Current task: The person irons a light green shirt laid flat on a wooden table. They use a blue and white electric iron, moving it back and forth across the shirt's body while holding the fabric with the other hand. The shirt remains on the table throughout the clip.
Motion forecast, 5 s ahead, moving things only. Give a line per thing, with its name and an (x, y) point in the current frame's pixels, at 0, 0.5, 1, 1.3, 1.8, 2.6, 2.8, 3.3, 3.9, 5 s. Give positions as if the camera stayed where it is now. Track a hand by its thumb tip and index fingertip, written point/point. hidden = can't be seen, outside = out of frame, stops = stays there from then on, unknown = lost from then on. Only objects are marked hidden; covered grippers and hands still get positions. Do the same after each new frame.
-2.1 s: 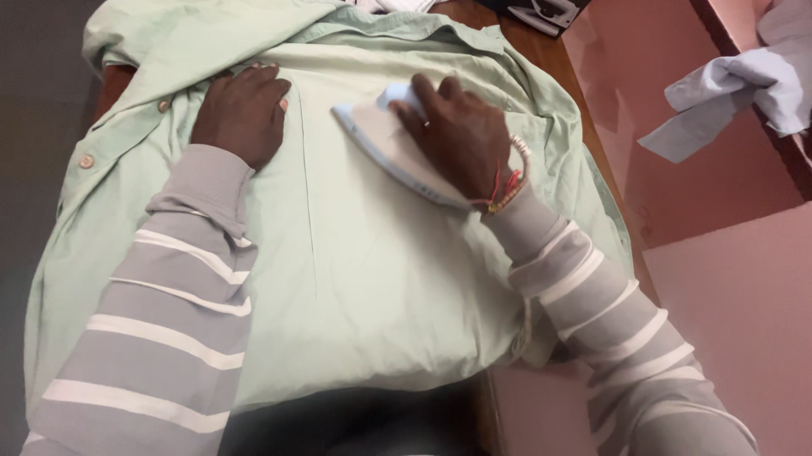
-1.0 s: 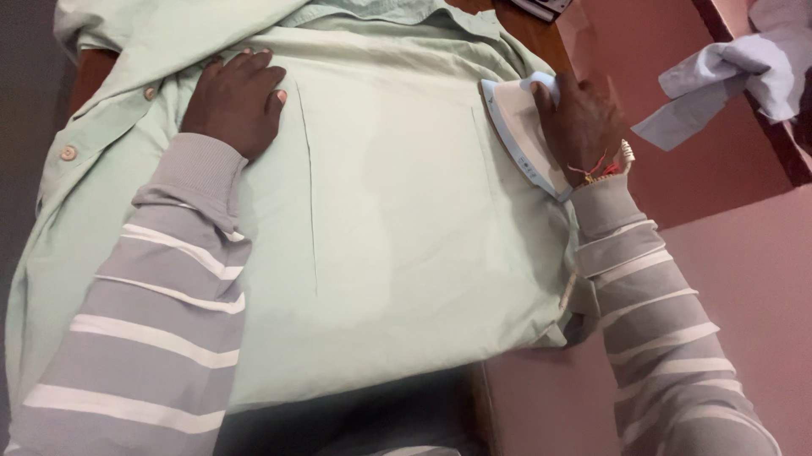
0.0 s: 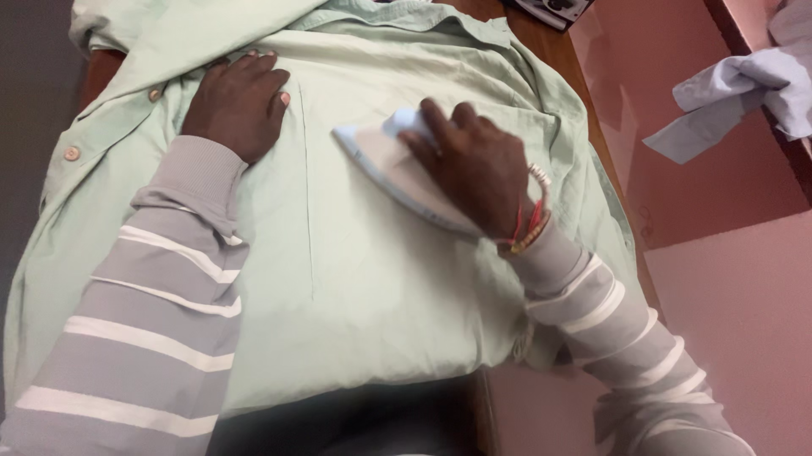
blue and white electric iron: (416, 171) (495, 159) (547, 159) (548, 153) (404, 209) (457, 134) (491, 126) (503, 106) (437, 133) (490, 126)
left hand: (282, 97)/(282, 75) (284, 96)/(285, 76) (285, 97)/(285, 77) (287, 98)/(286, 77) (282, 99)/(282, 77) (277, 97)/(277, 74) (276, 96)/(276, 72) (277, 100)/(276, 74) (275, 96)/(267, 62) (273, 98)/(268, 66)
right hand: (403, 137)/(426, 111) (489, 124)/(508, 97) (550, 122)/(573, 105) (549, 116)/(571, 100) (394, 183)/(412, 148) (449, 93)/(476, 73) (488, 87)/(514, 76) (501, 61)/(526, 48) (423, 105)/(448, 84) (480, 85)/(514, 87)

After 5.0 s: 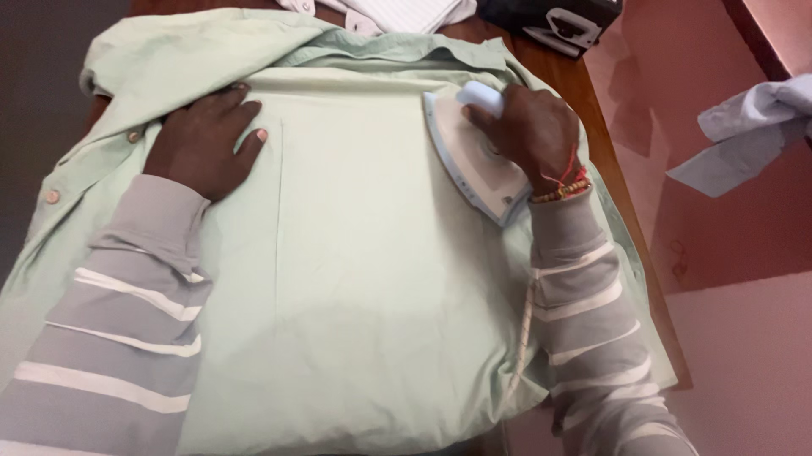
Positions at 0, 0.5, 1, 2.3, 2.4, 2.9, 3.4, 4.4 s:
blue and white electric iron: (480, 152) (415, 190) (368, 221) (365, 255) (362, 252) (401, 211) (449, 183) (462, 158)
left hand: (261, 136)/(257, 106) (264, 134)/(255, 107) (268, 132)/(255, 104) (260, 133)/(262, 122) stops
right hand: (465, 113)/(502, 112) (396, 164)/(429, 143) (343, 202)/(384, 177) (356, 250)/(368, 210) (351, 249)/(362, 208) (388, 190)/(404, 164) (437, 154)/(457, 146) (449, 130)/(463, 105)

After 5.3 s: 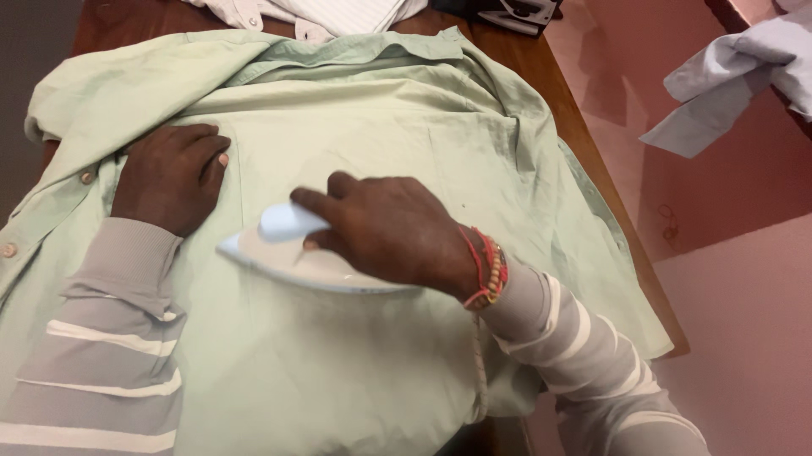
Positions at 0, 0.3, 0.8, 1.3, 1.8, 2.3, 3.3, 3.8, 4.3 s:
blue and white electric iron: (324, 251) (363, 233) (417, 195) (441, 157) (346, 265) (378, 199) (488, 158) (394, 213) (390, 193)
left hand: (222, 159)/(223, 146) (222, 159)/(223, 145) (224, 158)/(225, 145) (222, 158)/(224, 145) (223, 157)/(224, 144) (220, 159)/(220, 137) (226, 161)/(210, 125) (228, 161)/(212, 125) (259, 175)/(212, 120)
right hand: (312, 247)/(298, 202) (353, 225)/(341, 183) (405, 179)/(408, 147) (427, 125)/(448, 108) (333, 260)/(321, 214) (361, 171)/(367, 133) (475, 123)/(491, 99) (377, 187)/(374, 141) (360, 165)/(375, 126)

